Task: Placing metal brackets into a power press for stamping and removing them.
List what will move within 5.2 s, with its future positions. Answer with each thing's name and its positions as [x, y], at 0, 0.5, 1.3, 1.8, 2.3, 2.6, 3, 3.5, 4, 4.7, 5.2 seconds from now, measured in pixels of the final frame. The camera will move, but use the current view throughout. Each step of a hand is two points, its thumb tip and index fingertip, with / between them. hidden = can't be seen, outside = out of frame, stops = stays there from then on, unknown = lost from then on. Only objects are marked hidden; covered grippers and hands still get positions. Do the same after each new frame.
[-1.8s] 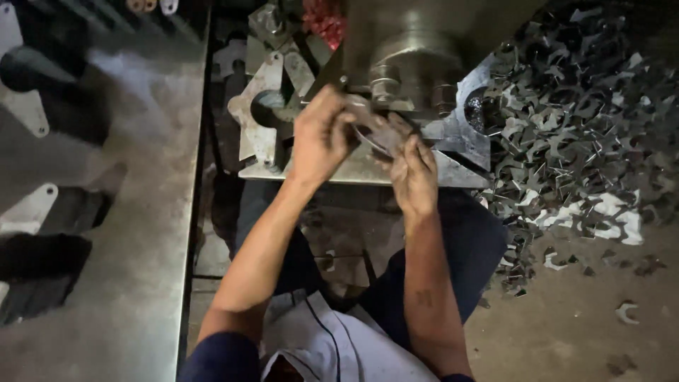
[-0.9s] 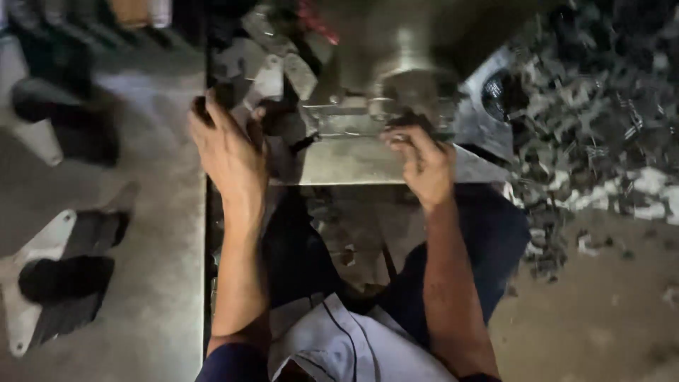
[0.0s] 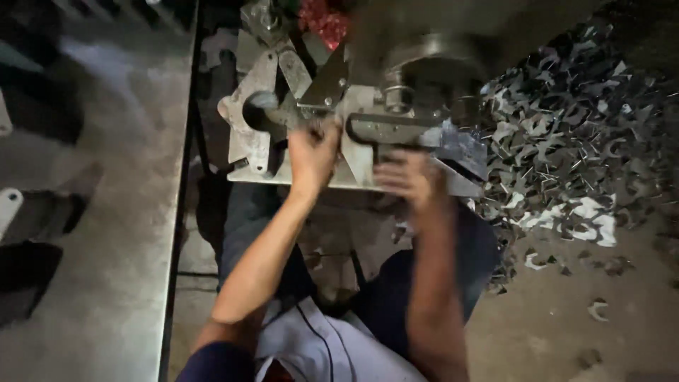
flat notched metal bracket: [342, 129] [340, 124] [386, 122] [416, 132] [416, 116] [490, 142] hidden hidden hidden hidden hidden
flat notched metal bracket: [236, 109] [236, 109] [236, 109] [236, 109] [244, 105] [303, 142] [355, 134] [349, 122] [360, 150] [401, 137] [412, 123]
left hand: [340, 121]/[337, 142] [331, 137]/[322, 146] [369, 124]/[377, 119] [279, 141]/[260, 100] [239, 100]/[223, 111] [302, 144]/[299, 143] [352, 115]/[343, 134] [336, 179]/[326, 169] [341, 128]/[341, 136] [322, 162]/[324, 151] [267, 109]/[245, 123]
right hand: [434, 155]/[392, 155] [361, 148]/[355, 154] [405, 162]/[396, 161] [399, 153]/[385, 144] [422, 126]/[432, 115] [494, 125]/[494, 120] [378, 156]/[369, 160] [380, 139]/[367, 146] [422, 152]/[400, 134] [401, 159]/[392, 151] [424, 129]/[437, 114]

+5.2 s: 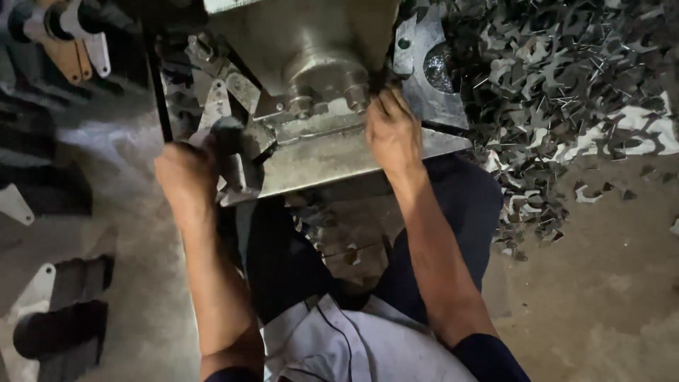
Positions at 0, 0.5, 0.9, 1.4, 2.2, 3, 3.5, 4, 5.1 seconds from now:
flat notched metal bracket: [204, 136] [297, 153] [299, 128] [304, 111] [339, 119] [321, 101] hidden hidden hidden
flat notched metal bracket: hidden [192, 139] [192, 139] [192, 139] [192, 139] [113, 150] [280, 140] [296, 123] [314, 136]
left hand: [212, 135]/[196, 155] [299, 150]/[291, 160] [295, 126]/[291, 137] [313, 149]/[288, 127] [315, 179]/[317, 172] [135, 183]/[127, 177] [271, 129]/[275, 145] [285, 137]/[282, 146] [312, 136]/[316, 133]
right hand: [364, 109]/[370, 90] [505, 84]/[477, 74] [321, 150]/[319, 159] [363, 129]/[342, 143] [349, 142]/[332, 138] [338, 118]/[330, 102] [367, 131]/[342, 139] [316, 134]/[311, 142] [351, 159]/[341, 162]

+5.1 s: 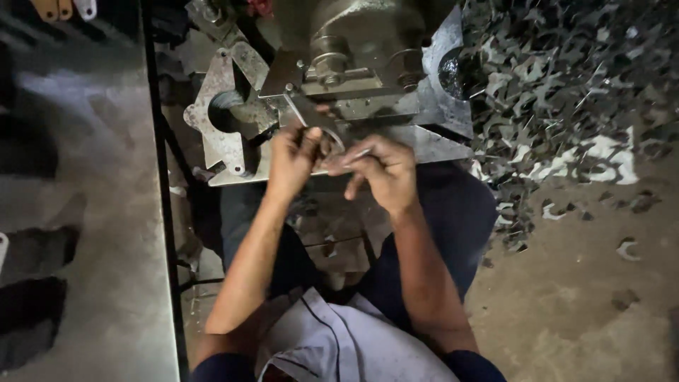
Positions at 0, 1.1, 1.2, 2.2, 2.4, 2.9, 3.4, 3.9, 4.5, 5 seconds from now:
flat notched metal bracket: [321, 129] [344, 90] [355, 91] hidden hidden hidden hidden hidden hidden hidden
flat notched metal bracket: [201, 116] [162, 134] [158, 152] [305, 114] [316, 108] [319, 144] [341, 118] [358, 106] [367, 106] [575, 36]
flat notched metal bracket: hidden hidden hidden [202, 120] [202, 120] [202, 120] [202, 120] [202, 120] [207, 124] [302, 142]
left hand: [318, 129]/[323, 126] [161, 136]/[148, 155] [187, 154]/[177, 159] [302, 154]/[293, 152] [313, 157]/[292, 132] [308, 123]/[311, 120] [319, 148]/[326, 131] [280, 150]/[281, 139] [207, 124]/[196, 148] [297, 135]/[299, 150]
right hand: [358, 156]/[348, 158] [351, 113]/[347, 99] [369, 117]/[370, 105] [334, 129]/[325, 140] [380, 125]/[336, 143] [373, 187]/[344, 166] [351, 154]/[339, 141] [374, 134]/[355, 116] [360, 123]/[388, 95] [520, 103]/[496, 87]

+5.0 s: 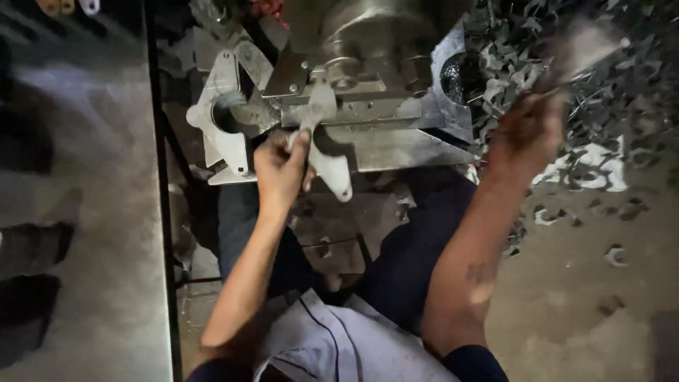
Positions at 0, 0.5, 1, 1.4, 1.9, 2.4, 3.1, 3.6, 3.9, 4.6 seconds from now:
flat notched metal bracket: [310, 140] [322, 133] [320, 119] [335, 115] [334, 134] [388, 118] [383, 116] hidden hidden hidden
flat notched metal bracket: [204, 116] [204, 116] [204, 116] [204, 116] [204, 116] [204, 116] [220, 131] [316, 153] [328, 130] [340, 122]
left hand: [305, 133]/[306, 148] [311, 107]/[310, 130] [316, 166]/[310, 160] [329, 140]/[317, 112] [327, 135]/[334, 125] [315, 165]/[320, 154] [228, 130]/[210, 153] [310, 157]/[306, 170] [319, 119]/[311, 143] [334, 165]/[317, 140]
right hand: [525, 113]/[502, 97] [337, 145]/[330, 157] [338, 139]/[333, 151] [391, 126]/[360, 138] [357, 172]/[348, 168] [381, 153]/[367, 142] [375, 135]/[394, 107] [517, 124]/[510, 116] [376, 150]/[360, 158] [389, 139]/[357, 160]

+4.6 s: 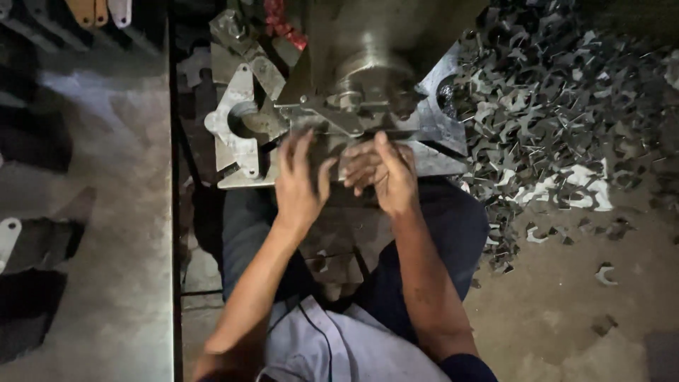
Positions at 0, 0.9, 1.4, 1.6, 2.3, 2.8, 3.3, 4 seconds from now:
flat notched metal bracket: [333, 116] [375, 128] [366, 120] [373, 119] hidden hidden hidden hidden
flat notched metal bracket: [221, 121] [221, 121] [224, 132] [222, 133] [320, 137] [328, 125] [344, 146] [397, 136]
left hand: [327, 160]/[310, 134] [309, 171]/[314, 159] [227, 137]/[210, 158] [215, 139]/[214, 152] [312, 120]/[309, 142] [303, 171]/[291, 158] [323, 124]/[327, 129] [266, 138]/[225, 110]
right hand: [382, 133]/[351, 154] [380, 155]/[362, 146] [371, 137]/[395, 112] [392, 129]/[392, 114] [338, 161]/[331, 168] [370, 138]/[345, 151] [398, 156]/[371, 139] [398, 169]/[384, 146]

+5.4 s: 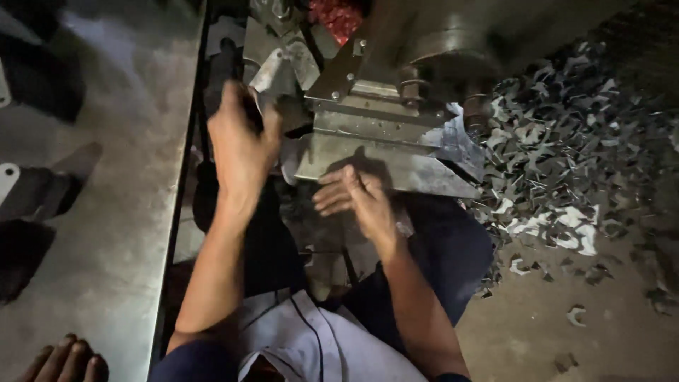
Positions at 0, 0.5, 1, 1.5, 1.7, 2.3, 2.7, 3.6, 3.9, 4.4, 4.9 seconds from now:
flat notched metal bracket: [265, 101] [330, 124] [358, 116] [362, 142] [382, 122] [393, 129] [402, 119] hidden hidden hidden hidden
flat notched metal bracket: hidden [237, 104] [237, 104] [237, 104] [237, 104] [248, 106] [233, 103] [329, 130] [334, 126] [344, 140] [384, 118]
left hand: [268, 101]/[252, 99] [323, 134]/[318, 133] [328, 153]/[322, 134] [347, 118]/[347, 123] [357, 135]/[359, 138] [253, 110]/[229, 117] [247, 109]/[234, 112] [325, 137]/[315, 144] [319, 174]/[306, 150] [337, 133]/[343, 133] [323, 149]/[327, 139]
right hand: [345, 169]/[325, 180] [348, 138]/[338, 158] [399, 123]/[353, 129] [424, 149]/[394, 132] [386, 153]/[376, 151] [391, 145]/[386, 131] [419, 134]/[425, 119] [354, 153]/[352, 158] [380, 147]/[344, 161] [386, 168]/[376, 164] [380, 142]/[367, 138]

